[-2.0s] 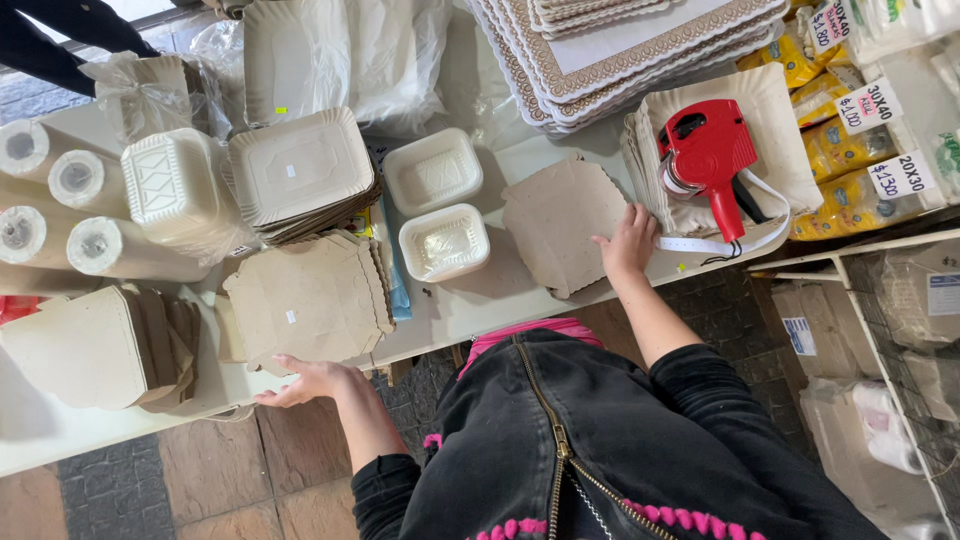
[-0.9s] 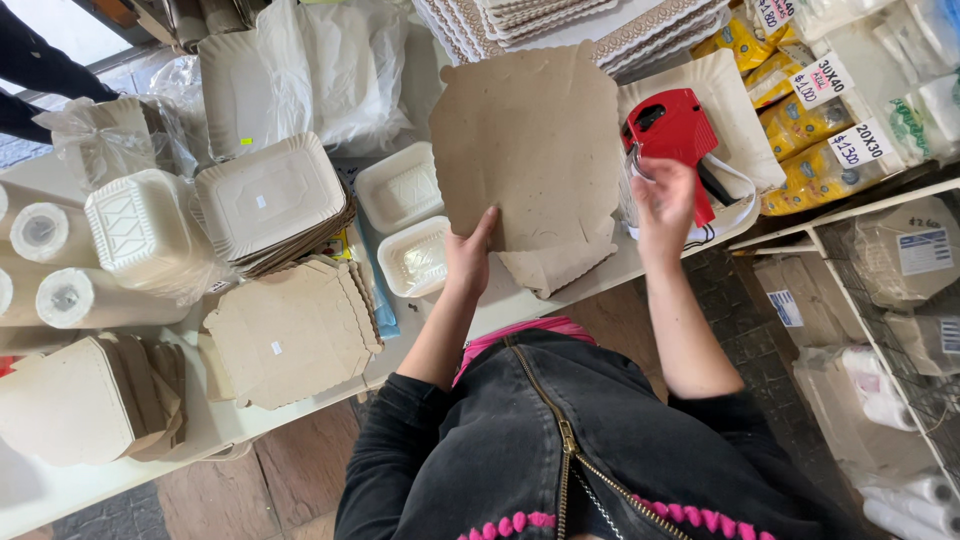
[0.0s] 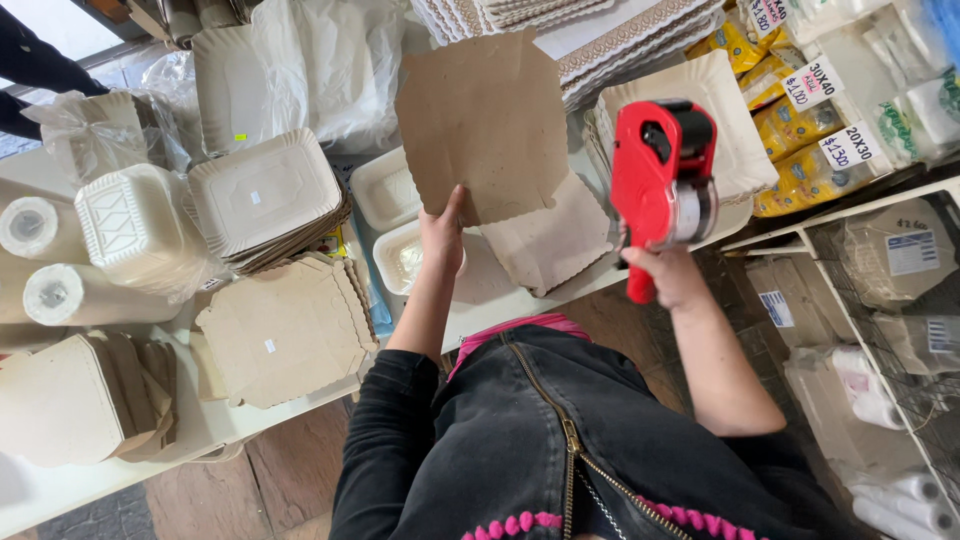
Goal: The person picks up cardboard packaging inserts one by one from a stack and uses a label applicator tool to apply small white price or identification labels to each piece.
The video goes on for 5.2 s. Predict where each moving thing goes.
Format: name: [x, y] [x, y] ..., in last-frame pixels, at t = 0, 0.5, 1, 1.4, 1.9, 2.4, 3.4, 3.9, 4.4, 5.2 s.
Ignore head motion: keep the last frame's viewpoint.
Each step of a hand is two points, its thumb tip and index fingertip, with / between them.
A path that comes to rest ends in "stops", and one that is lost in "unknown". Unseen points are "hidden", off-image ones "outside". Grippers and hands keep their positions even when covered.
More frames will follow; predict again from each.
red label gun: [660, 177] [556, 197] [551, 184] [559, 227] [686, 121] [675, 139] stops
brown cardboard insert: [482, 129] [499, 113] [528, 124] [510, 115] [472, 159] [502, 201] [283, 340] [281, 332] stops
brown cardboard insert: [552, 240] [552, 240] [552, 240] [552, 240] [552, 240] [552, 240] [552, 240] [552, 240] [526, 201] [512, 149]
left hand: [461, 189]/[456, 181] [483, 186]/[476, 176] [497, 194]/[491, 185] [487, 185]/[482, 178] [452, 217]/[443, 207] [457, 257]/[450, 241] [279, 384]/[269, 418] [274, 328]/[207, 383] [522, 268]/[511, 225] [471, 176]/[468, 180]
right hand: [605, 232]/[623, 210] [513, 246]/[533, 228] [517, 232]/[537, 218] [525, 275]/[553, 249] [672, 177]/[716, 160] [563, 223]/[588, 179] [569, 243]/[592, 212] [569, 239]/[602, 207] [591, 217]/[606, 212] [672, 188]/[713, 169]

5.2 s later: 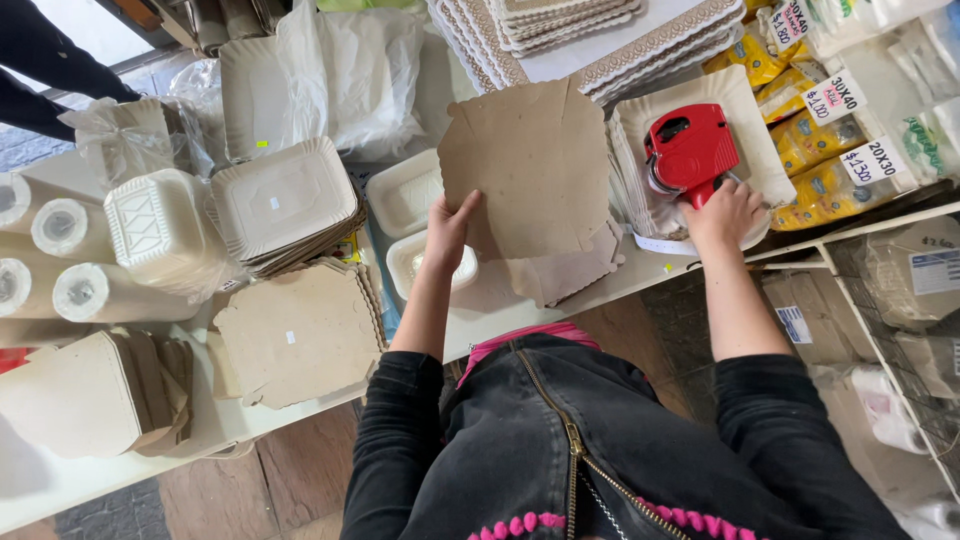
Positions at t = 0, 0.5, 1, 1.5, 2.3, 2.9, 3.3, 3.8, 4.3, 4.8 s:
red label gun: [691, 150] [615, 204] [553, 211] [627, 225] [679, 155] [681, 156] [681, 156] [681, 156] [681, 153] [681, 193]
brown cardboard insert: [523, 170] [506, 163] [525, 160] [506, 166] [276, 297] [291, 343] stops
brown cardboard insert: [566, 272] [566, 272] [566, 272] [566, 272] [566, 272] [566, 272] [566, 272] [570, 180] [537, 151] [499, 140]
left hand: [484, 188]/[481, 192] [476, 185]/[475, 195] [494, 189]/[492, 201] [472, 194]/[470, 198] [285, 345]/[270, 346] [301, 379]/[272, 421] [303, 348]/[243, 388] [491, 235]/[444, 196] [488, 179]/[486, 181] [459, 169]/[458, 174]
right hand: [687, 202]/[728, 184] [575, 258]/[579, 256] [532, 260]/[548, 249] [602, 277]/[618, 264] [692, 203]/[712, 184] [574, 245]/[597, 218] [574, 249]/[601, 219] [626, 200]/[647, 195] [665, 201]/[719, 175] [640, 256]/[643, 242]

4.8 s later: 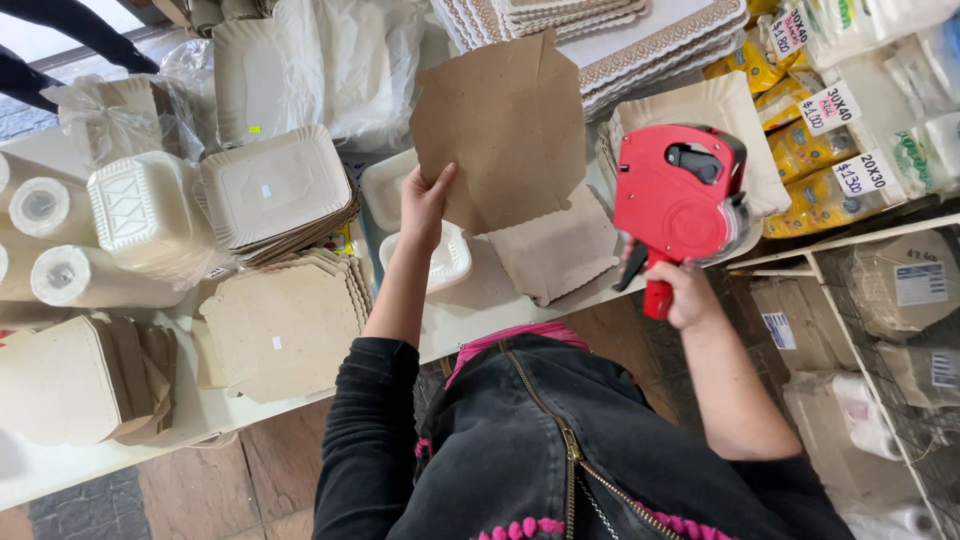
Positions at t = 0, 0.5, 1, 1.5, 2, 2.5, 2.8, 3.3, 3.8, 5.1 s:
red label gun: [678, 195] [563, 198] [565, 222] [689, 147] [678, 149] [682, 152] [682, 152] [682, 152] [682, 152] [571, 189]
brown cardboard insert: [499, 133] [513, 127] [528, 125] [465, 183] [259, 297] [268, 348] [269, 332] stops
brown cardboard insert: [557, 247] [557, 247] [557, 247] [557, 247] [557, 247] [557, 247] [557, 247] [531, 225] [594, 149] [525, 114]
left hand: [456, 162]/[454, 166] [476, 165]/[474, 173] [485, 166]/[485, 174] [434, 210]/[429, 207] [265, 346]/[263, 340] [282, 383]/[258, 416] [279, 377]/[249, 419] [319, 325]/[257, 344] [501, 182]/[495, 186] [480, 129]/[473, 137]
right hand: [634, 257]/[638, 243] [527, 254]/[551, 229] [540, 271]/[572, 233] [678, 209]/[706, 190] [684, 204]/[711, 182] [636, 222]/[638, 188] [576, 240]/[598, 214] [587, 236]/[603, 213] [625, 184]/[642, 181] [543, 237]/[571, 220]

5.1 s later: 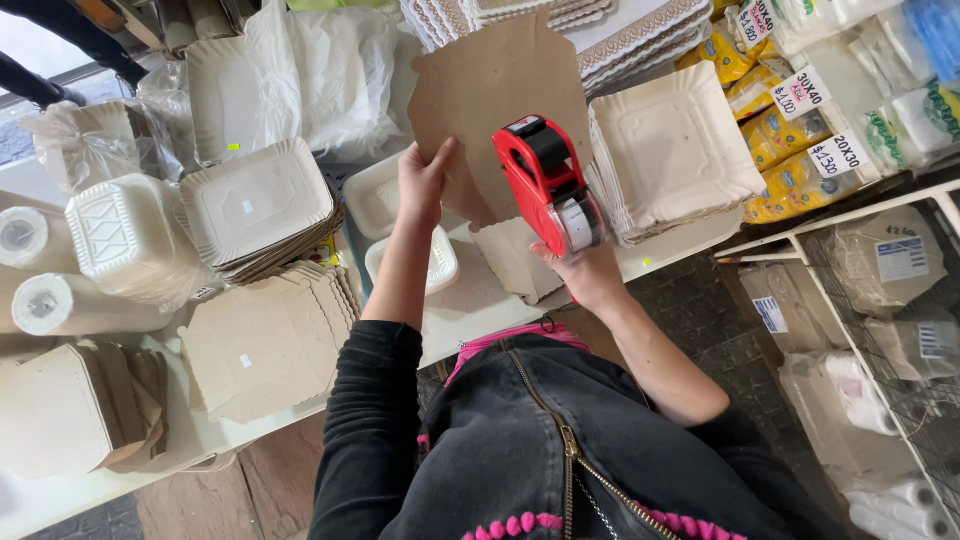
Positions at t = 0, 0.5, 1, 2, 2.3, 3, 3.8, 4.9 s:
red label gun: [549, 187] [537, 176] [628, 178] [659, 146] [659, 146] [659, 146] [657, 142] [567, 182]
brown cardboard insert: [492, 114] [500, 131] [476, 144] [269, 360] [262, 350] stops
brown cardboard insert: [516, 260] [516, 260] [516, 260] [516, 260] [516, 260] [508, 224] [457, 158] [484, 121]
left hand: [457, 135]/[451, 143] [470, 148]/[467, 160] [439, 165]/[435, 168] [278, 407]/[273, 443] [272, 388]/[241, 434] [444, 271]/[414, 236] [423, 189]/[422, 190] [452, 149]/[450, 154]
right hand: [525, 236]/[552, 218] [513, 223]/[538, 223] [604, 236]/[632, 220] [601, 230]/[608, 213] [550, 236]/[583, 205] [573, 218]/[595, 179] [638, 185]/[688, 152] [536, 238]/[544, 252]

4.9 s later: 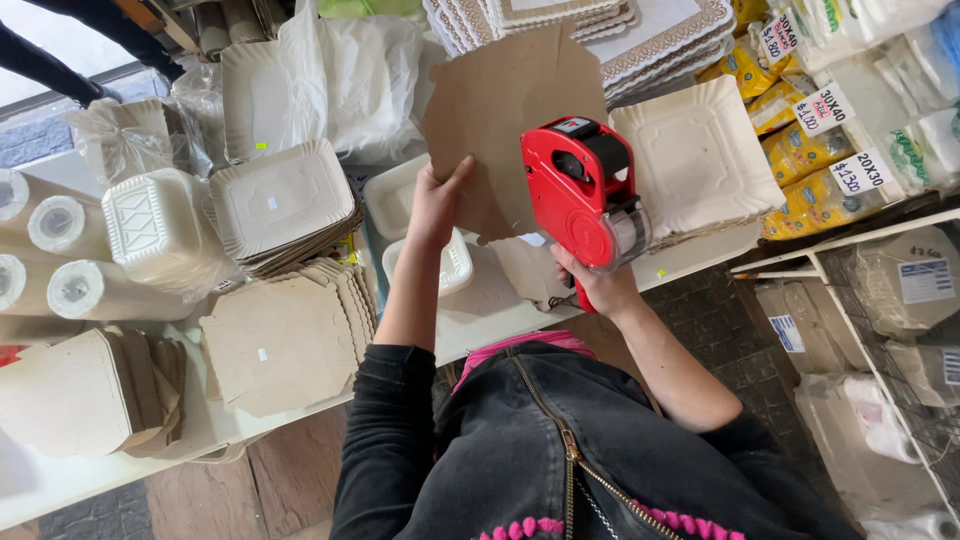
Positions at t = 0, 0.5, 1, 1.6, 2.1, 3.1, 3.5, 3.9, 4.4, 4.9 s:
red label gun: [583, 192] [567, 208] [683, 156] stops
brown cardboard insert: [507, 129] [530, 133] [498, 140] [265, 281] [266, 376] [270, 348] stops
brown cardboard insert: [530, 270] [530, 270] [530, 270] [530, 270] [530, 270] [557, 240] [563, 271] [485, 188] [523, 159] [511, 168]
left hand: [472, 156]/[469, 161] [492, 157]/[493, 166] [463, 166]/[461, 165] [271, 328]/[266, 335] [261, 414]/[239, 456] [435, 295]/[424, 267] [509, 271]/[477, 265] [458, 244]/[454, 212] [559, 250]/[528, 198] [493, 234]/[498, 197]
right hand: [551, 246]/[558, 260] [543, 268]/[561, 252] [657, 215]/[687, 200] [690, 213]/[724, 187] [652, 215]/[660, 199] [608, 236]/[628, 232] [617, 290]/[625, 289] [585, 250]/[593, 212] [568, 219]/[555, 243] [581, 228]/[583, 247]

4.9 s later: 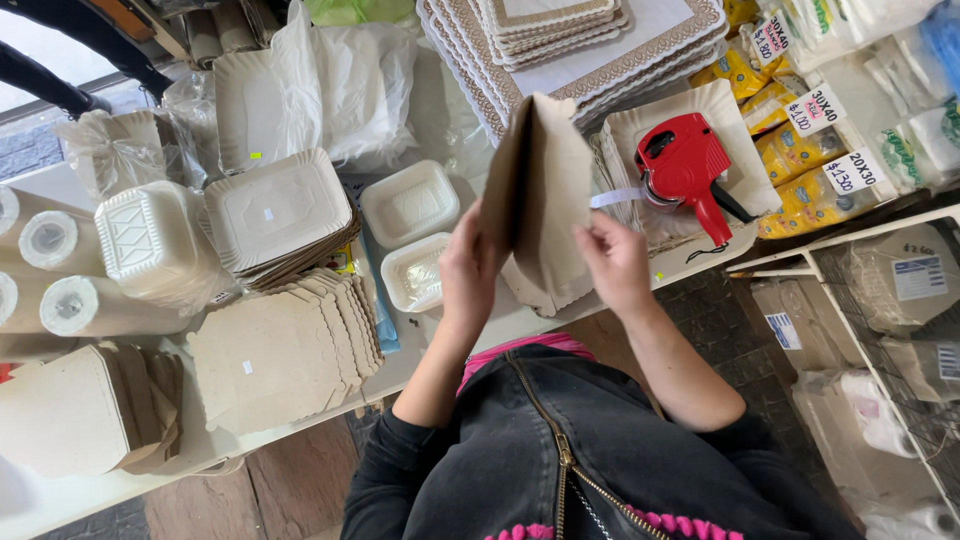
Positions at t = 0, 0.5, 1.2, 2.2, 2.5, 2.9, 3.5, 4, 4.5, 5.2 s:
red label gun: [682, 164] [682, 164] [682, 164] [682, 164] [682, 164] [679, 163] [899, 171] [730, 231] [601, 180] [587, 230]
brown cardboard insert: [506, 183] [528, 247] [569, 274] [544, 275] stops
brown cardboard insert: [559, 195] [753, 135] [739, 142] [571, 193] [557, 191] [470, 175] [363, 117] [501, 104] [527, 106] [530, 115]
left hand: [489, 241]/[493, 204] [490, 274]/[462, 227] [523, 298]/[508, 269] [518, 223]/[524, 231] [512, 224]/[509, 224] [448, 219]/[444, 222] [352, 188]/[348, 179] [467, 157]/[465, 160] [507, 165]/[504, 176] [498, 171]/[498, 180]
right hand: [577, 233]/[578, 253] [777, 215]/[788, 262] [778, 217]/[792, 264] [631, 204]/[700, 169] [638, 193]/[652, 198] [688, 221]/[722, 188] [792, 236]/[815, 193] [643, 280]/[628, 271] [556, 229]/[567, 255] [548, 286]/[574, 267]

